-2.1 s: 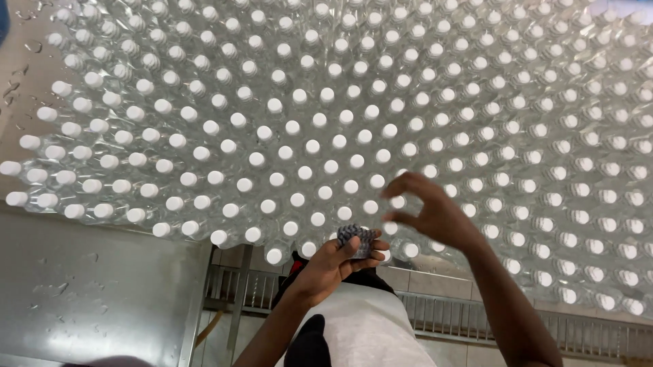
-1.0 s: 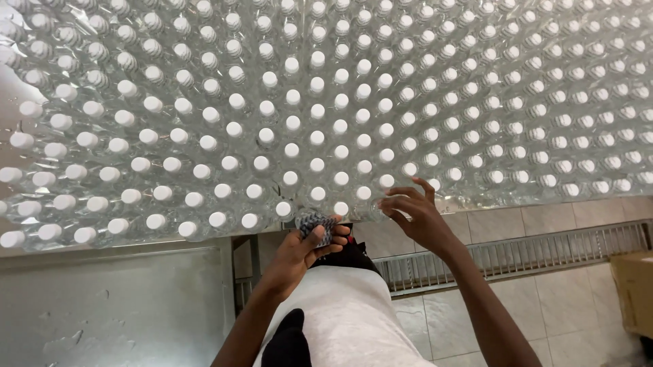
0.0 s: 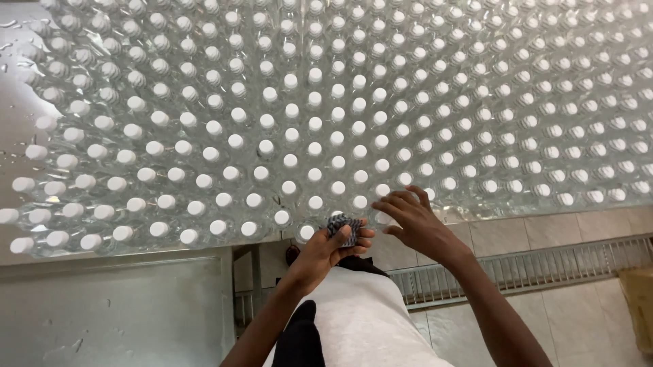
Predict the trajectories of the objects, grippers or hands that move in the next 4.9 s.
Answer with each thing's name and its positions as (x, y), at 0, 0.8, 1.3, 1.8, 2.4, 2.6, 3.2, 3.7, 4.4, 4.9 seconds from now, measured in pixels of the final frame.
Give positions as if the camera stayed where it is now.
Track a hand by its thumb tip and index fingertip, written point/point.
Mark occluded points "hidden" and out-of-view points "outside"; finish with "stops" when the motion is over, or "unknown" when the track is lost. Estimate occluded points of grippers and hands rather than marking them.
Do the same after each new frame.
stack of patterned plastic cap seals: (344, 228) (347, 206) (337, 204) (347, 206) (363, 204) (363, 206) (344, 208) (347, 206) (362, 209) (351, 211)
left hand: (347, 225)/(365, 221) (354, 203)/(366, 197) (342, 200)/(355, 193) (351, 202)/(366, 197) (374, 205)/(389, 208) (373, 203)/(388, 207) (348, 202)/(365, 198) (350, 200)/(367, 196) (370, 204)/(385, 208) (355, 205)/(371, 201)
right hand: (383, 232)/(376, 210) (383, 182)/(378, 170) (387, 194)/(385, 191) (385, 198)/(381, 190) (377, 208)/(378, 189) (384, 199)/(383, 178) (384, 165)/(380, 159) (383, 173)/(387, 166) (382, 202)/(375, 188) (381, 128)/(373, 125)

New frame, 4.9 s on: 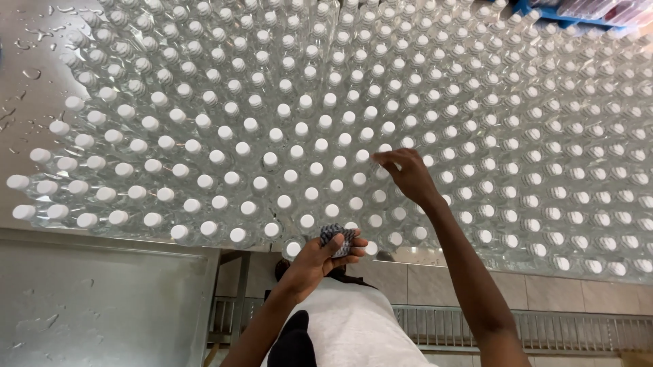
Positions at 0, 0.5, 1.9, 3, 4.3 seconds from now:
stack of patterned plastic cap seals: (337, 240) (340, 236) (357, 236) (336, 231) (332, 229)
left hand: (340, 234)/(358, 233) (343, 232)/(361, 232) (363, 230)/(381, 238) (338, 224)/(359, 222) (335, 224)/(354, 223)
right hand: (383, 163)/(375, 159) (384, 182)/(386, 179) (378, 216)/(377, 205) (386, 157)/(389, 150) (380, 178)/(372, 162)

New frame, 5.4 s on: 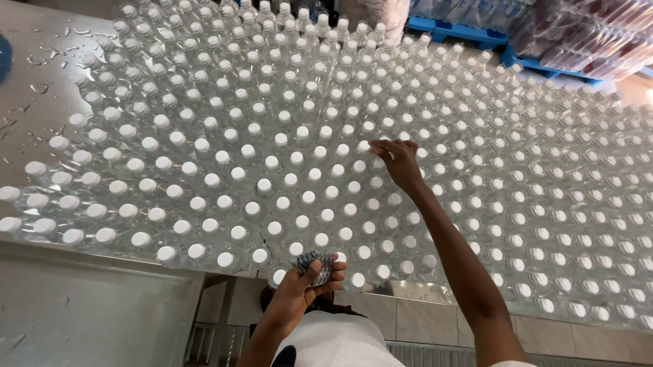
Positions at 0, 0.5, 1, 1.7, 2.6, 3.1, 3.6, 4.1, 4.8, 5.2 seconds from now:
stack of patterned plastic cap seals: (315, 267) (319, 262) (318, 269) (327, 296) (267, 287) (285, 279) (289, 274) (306, 269) (303, 272) (294, 268)
left hand: (317, 261)/(338, 258) (320, 257)/(339, 254) (318, 264)/(336, 257) (341, 302)/(354, 305) (273, 284)/(293, 281) (293, 277)/(313, 272) (295, 269)/(314, 263) (313, 266)/(330, 265) (310, 267)/(327, 265) (302, 272)/(317, 260)
right hand: (377, 150)/(371, 143) (379, 168)/(381, 156) (382, 171)/(374, 153) (340, 311)/(333, 290) (337, 254)/(326, 249) (341, 262)/(341, 258) (343, 267)/(339, 259) (334, 276)/(337, 262) (342, 232)/(338, 224) (348, 236)/(340, 231)

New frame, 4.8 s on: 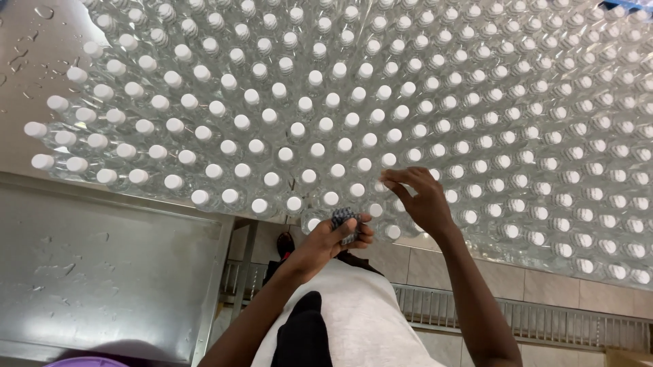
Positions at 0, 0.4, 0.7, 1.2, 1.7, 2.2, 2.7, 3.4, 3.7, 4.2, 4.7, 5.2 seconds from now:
stack of patterned plastic cap seals: (345, 225) (336, 221) (337, 221) (340, 220) (349, 224) (355, 231) (359, 226) (343, 211) (329, 209) (323, 215) (337, 200) (359, 193)
left hand: (354, 221)/(369, 219) (345, 225)/(358, 214) (347, 226)/(359, 214) (348, 221)/(362, 210) (358, 230)/(375, 228) (362, 230)/(379, 232) (364, 225)/(379, 217) (346, 211)/(359, 207) (333, 207)/(349, 205) (327, 213)/(347, 213) (341, 196)/(358, 196) (368, 191)/(381, 195)
right hand: (386, 186)/(383, 177) (390, 190)/(382, 185) (386, 193)/(387, 191) (383, 198)/(384, 178) (360, 231)/(361, 217) (375, 224)/(373, 206) (394, 153)/(386, 145) (395, 166)/(396, 169) (391, 168)/(380, 148) (385, 168)/(377, 157) (384, 169)/(377, 157) (377, 189)/(371, 180)

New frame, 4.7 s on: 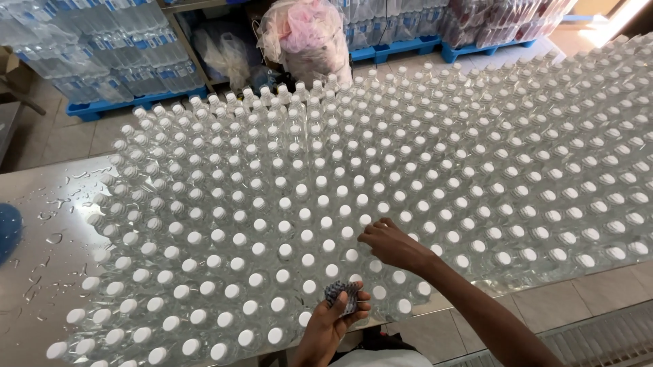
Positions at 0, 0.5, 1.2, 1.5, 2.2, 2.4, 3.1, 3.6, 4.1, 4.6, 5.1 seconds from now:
stack of patterned plastic cap seals: (341, 297) (355, 282) (343, 286) (336, 292) (333, 294) (333, 295) (338, 292) (343, 285) (356, 284) (348, 287) (334, 294)
left hand: (341, 292)/(357, 285) (361, 278)/(376, 276) (344, 279)/(359, 273) (336, 287)/(350, 278) (333, 289)/(349, 280) (332, 289)/(348, 280) (338, 285)/(355, 278) (343, 278)/(362, 270) (360, 281)/(378, 283) (349, 281)/(367, 277) (335, 289)/(352, 279)
right hand: (371, 250)/(360, 242) (367, 273)/(358, 269) (370, 237)/(364, 233) (376, 212)/(373, 202) (365, 211)/(360, 210) (373, 218)/(365, 216) (368, 227)/(360, 217) (370, 237)/(363, 229) (368, 286)/(357, 274) (371, 237)/(365, 226) (366, 197)/(357, 196)

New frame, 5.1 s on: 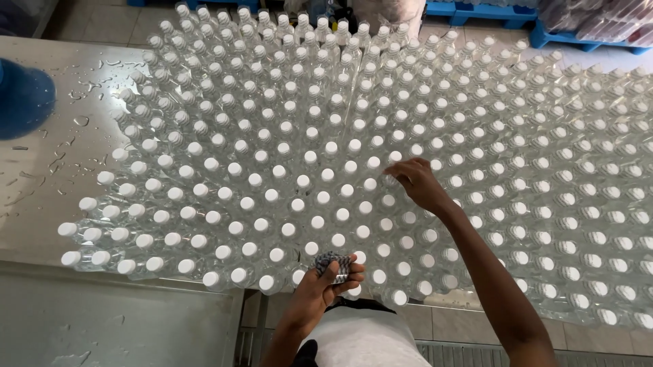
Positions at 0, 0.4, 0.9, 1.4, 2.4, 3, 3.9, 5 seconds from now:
stack of patterned plastic cap seals: (332, 267) (339, 268) (335, 270) (334, 272) (352, 270) (321, 264) (329, 270) (329, 283)
left hand: (334, 263)/(354, 258) (342, 264)/(361, 259) (338, 268)/(357, 261) (337, 268)/(357, 261) (358, 266)/(376, 271) (325, 261)/(343, 255) (332, 265)/(351, 260) (328, 276)/(347, 270)
right hand: (395, 177)/(385, 173) (393, 187)/(395, 183) (390, 187)/(393, 175) (393, 207)/(382, 192) (367, 264)/(359, 252) (395, 145)/(387, 137) (397, 163)/(399, 161) (374, 168)/(374, 129)

